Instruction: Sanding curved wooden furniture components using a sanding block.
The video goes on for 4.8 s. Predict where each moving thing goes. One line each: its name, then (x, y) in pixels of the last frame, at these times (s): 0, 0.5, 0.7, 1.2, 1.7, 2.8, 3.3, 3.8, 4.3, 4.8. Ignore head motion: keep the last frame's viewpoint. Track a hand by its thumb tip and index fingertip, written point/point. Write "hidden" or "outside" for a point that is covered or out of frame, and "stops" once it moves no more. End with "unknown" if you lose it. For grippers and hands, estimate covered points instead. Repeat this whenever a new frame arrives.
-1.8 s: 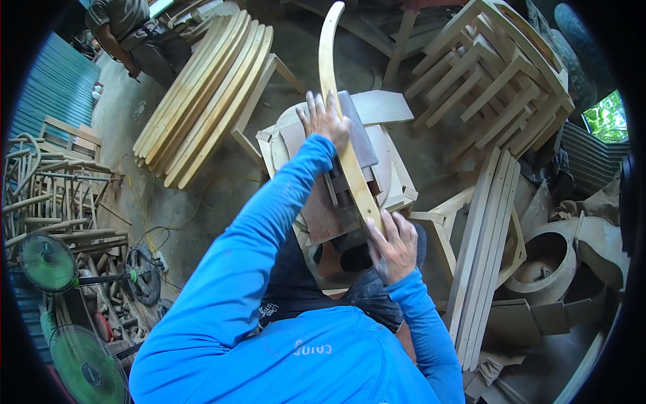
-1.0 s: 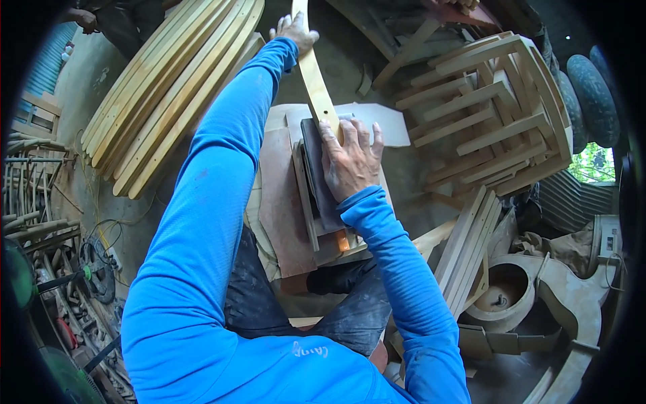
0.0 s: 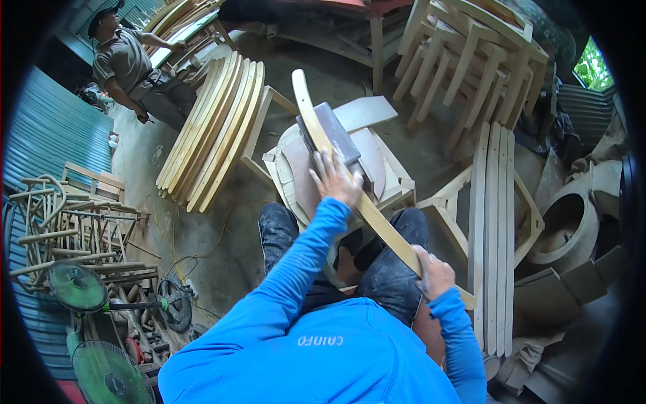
curved wooden slat: (365, 207) (382, 232) (365, 206) (384, 219) (374, 217) (328, 120) (379, 76) (398, 235) (375, 231) (370, 218)
left hand: (358, 173)/(331, 149) (344, 152)/(330, 128) (325, 127)/(311, 107) (343, 144)/(327, 121) (339, 141)/(324, 119) (306, 143)/(317, 139) (381, 115)/(362, 88) (399, 250)/(412, 238) (346, 150)/(323, 130) (326, 135)/(309, 117)
right hand: (418, 279)/(418, 250) (461, 338)/(464, 320) (451, 309)/(450, 290) (464, 314)/(463, 299) (447, 314)/(454, 289) (376, 229)/(384, 202) (430, 247)/(463, 215) (458, 309)/(464, 285) (439, 315)/(444, 299) (440, 303)/(449, 277)

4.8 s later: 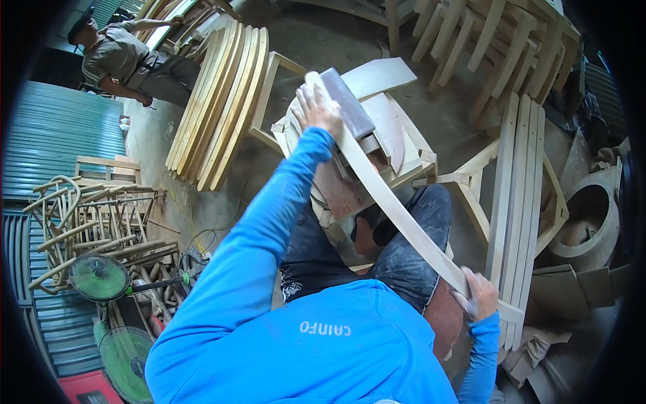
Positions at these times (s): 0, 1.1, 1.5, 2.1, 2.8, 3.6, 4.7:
curved wooden slat: (386, 200) (371, 180) (381, 186) (340, 121) (361, 153) (346, 125) (305, 45)
left hand: (336, 105)/(315, 85) (320, 87)/(301, 71) (341, 106)/(320, 85) (318, 62)/(301, 49) (352, 113)/(330, 90) (350, 111)/(328, 89) (309, 35)/(295, 25)
right hand: (454, 294)/(466, 269) (444, 275)/(444, 249) (460, 295)/(461, 272) (383, 197)/(377, 162) (435, 279)/(439, 246) (403, 225)/(401, 193) (332, 107)/(320, 89)

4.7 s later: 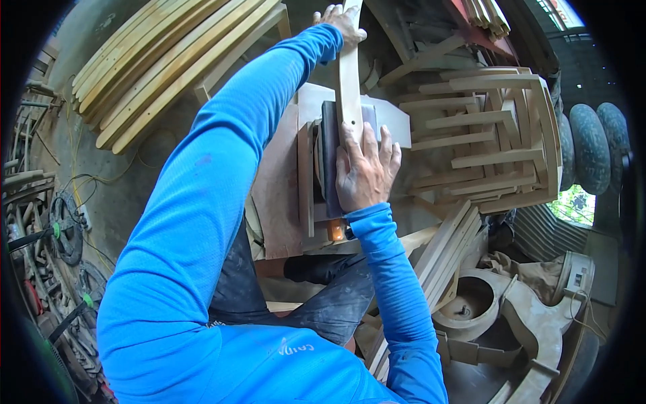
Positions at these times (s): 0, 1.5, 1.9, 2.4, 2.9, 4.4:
curved wooden slat: (349, 45) (331, 287) (329, 269) (327, 270) (331, 256) (337, 211)
left hand: (350, 30)/(343, 5) (342, 199)/(343, 159) (331, 144)/(333, 104) (333, 178)/(333, 137) (337, 147)/(340, 107) (341, 165)/(331, 125)
right hand: (336, 152)/(338, 122) (372, 369)/(379, 358) (372, 359)/(380, 349) (378, 362)/(385, 354) (376, 362)/(381, 351) (348, 319)/(362, 296)

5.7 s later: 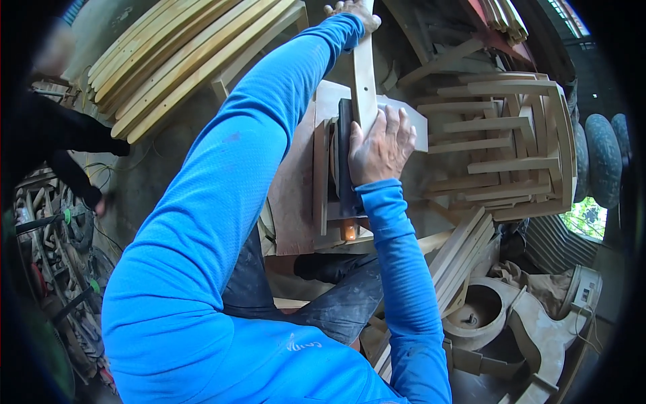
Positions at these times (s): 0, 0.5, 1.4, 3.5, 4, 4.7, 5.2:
curved wooden slat: (362, 30) (362, 84) (350, 274) (449, 322) (440, 334) (398, 289) (380, 291)
left hand: (374, 18)/outside (370, 61)/(357, 30) (367, 248)/(348, 226) (459, 298)/(442, 290) (447, 297)/(437, 291) (405, 209)/(411, 196) (392, 223)/(402, 200)
right hand: (354, 131)/(382, 114) (362, 206)/(390, 184) (372, 381)/(391, 372) unknown

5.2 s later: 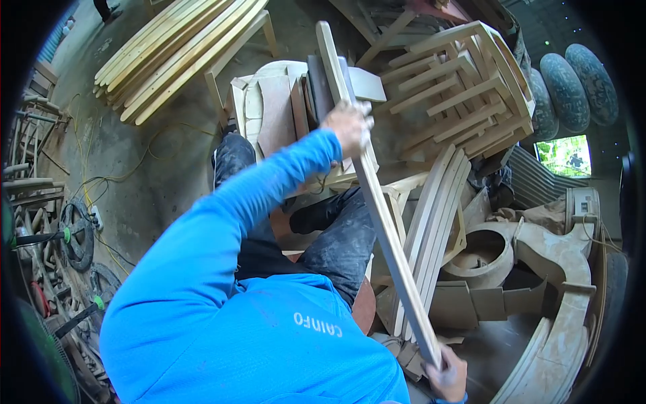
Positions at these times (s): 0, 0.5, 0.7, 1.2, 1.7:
curved wooden slat: (369, 187) (354, 141) (345, 109) (326, 57) (325, 22)
left hand: (365, 136)/(369, 120) (356, 105)/(361, 81) (346, 73)/(352, 51) (331, 19)/outside outside
right hand: (426, 364)/(437, 345) (406, 329)/(417, 313) (389, 290)/(401, 274) (356, 207)/(367, 189) (341, 127)/(354, 109)

